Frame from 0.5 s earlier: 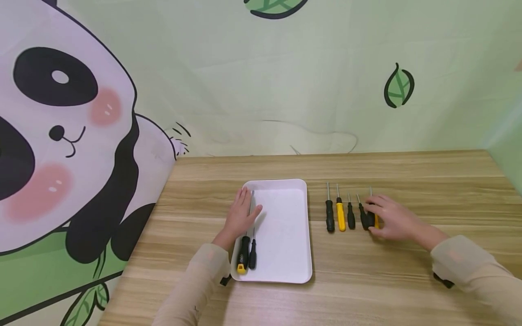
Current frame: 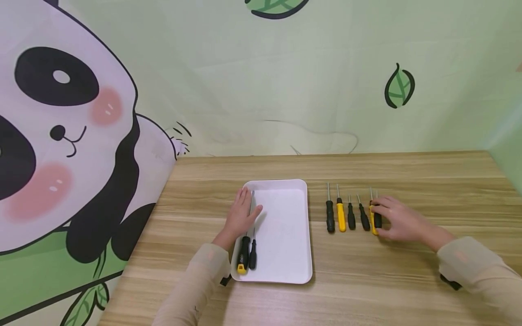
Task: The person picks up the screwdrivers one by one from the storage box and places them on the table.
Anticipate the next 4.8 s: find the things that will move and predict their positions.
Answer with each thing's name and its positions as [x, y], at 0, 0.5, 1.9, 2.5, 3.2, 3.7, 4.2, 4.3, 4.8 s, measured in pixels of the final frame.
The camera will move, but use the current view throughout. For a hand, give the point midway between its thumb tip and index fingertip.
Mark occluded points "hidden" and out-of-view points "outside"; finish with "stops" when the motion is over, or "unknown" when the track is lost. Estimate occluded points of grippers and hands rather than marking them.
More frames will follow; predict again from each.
right hand: [361, 215] [366, 215] [368, 218] [368, 218] [368, 217] [364, 214] [354, 216] [351, 216] [342, 220]

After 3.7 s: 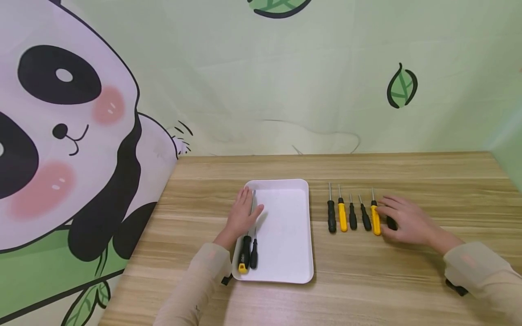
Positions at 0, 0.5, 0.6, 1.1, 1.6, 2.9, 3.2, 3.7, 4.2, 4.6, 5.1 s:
right hand: [366, 214] [355, 216] [353, 216] [343, 220] [334, 225] [306, 236] [300, 239] [289, 241] [277, 243] [271, 243] [265, 245]

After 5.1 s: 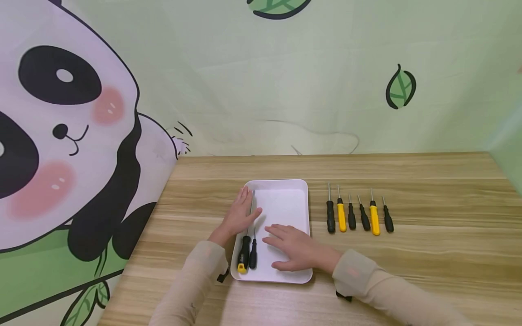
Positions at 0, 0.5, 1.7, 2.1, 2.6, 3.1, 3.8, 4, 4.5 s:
small black screwdriver: [254, 249] [254, 249] [253, 250] [255, 250] [257, 249] [261, 249] [266, 247] [268, 245] [272, 239]
right hand: [264, 245] [258, 247] [251, 250] [251, 251] [253, 252] [256, 252] [261, 250] [263, 248] [267, 242]

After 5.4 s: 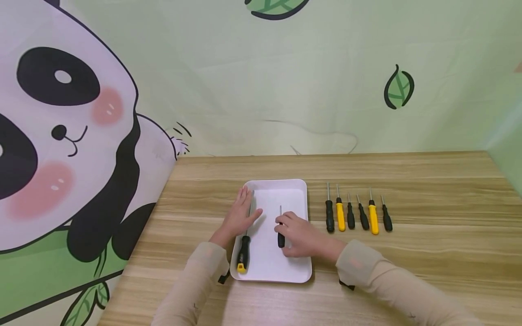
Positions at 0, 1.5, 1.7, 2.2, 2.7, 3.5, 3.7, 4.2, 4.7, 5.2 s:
small black screwdriver: [281, 229] [303, 218] [306, 216] [316, 213] [327, 214] [342, 215] [346, 216] [356, 215] [365, 213] [372, 213]
right hand: [274, 233] [294, 221] [297, 219] [306, 216] [317, 217] [331, 218] [334, 218] [342, 218] [350, 217] [356, 216]

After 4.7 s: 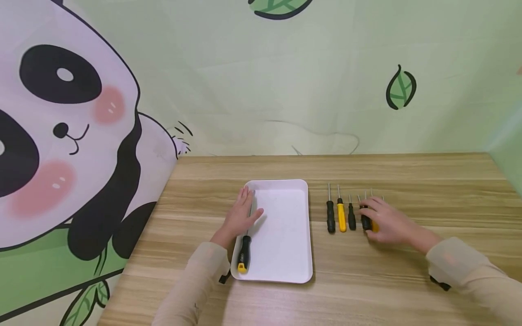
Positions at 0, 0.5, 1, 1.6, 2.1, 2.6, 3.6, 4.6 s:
small black screwdriver: [366, 214] [373, 214] [380, 214] [390, 214] [396, 216] stops
right hand: [351, 217] [357, 216] [364, 215] [373, 217] [378, 218] stops

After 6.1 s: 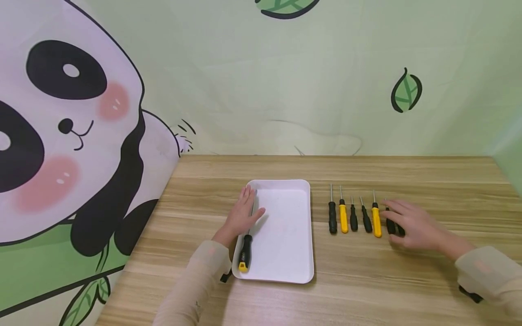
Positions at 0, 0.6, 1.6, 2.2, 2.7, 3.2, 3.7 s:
right hand: [371, 221] [360, 222] [335, 227] [322, 230] [311, 234] [301, 240] [291, 243]

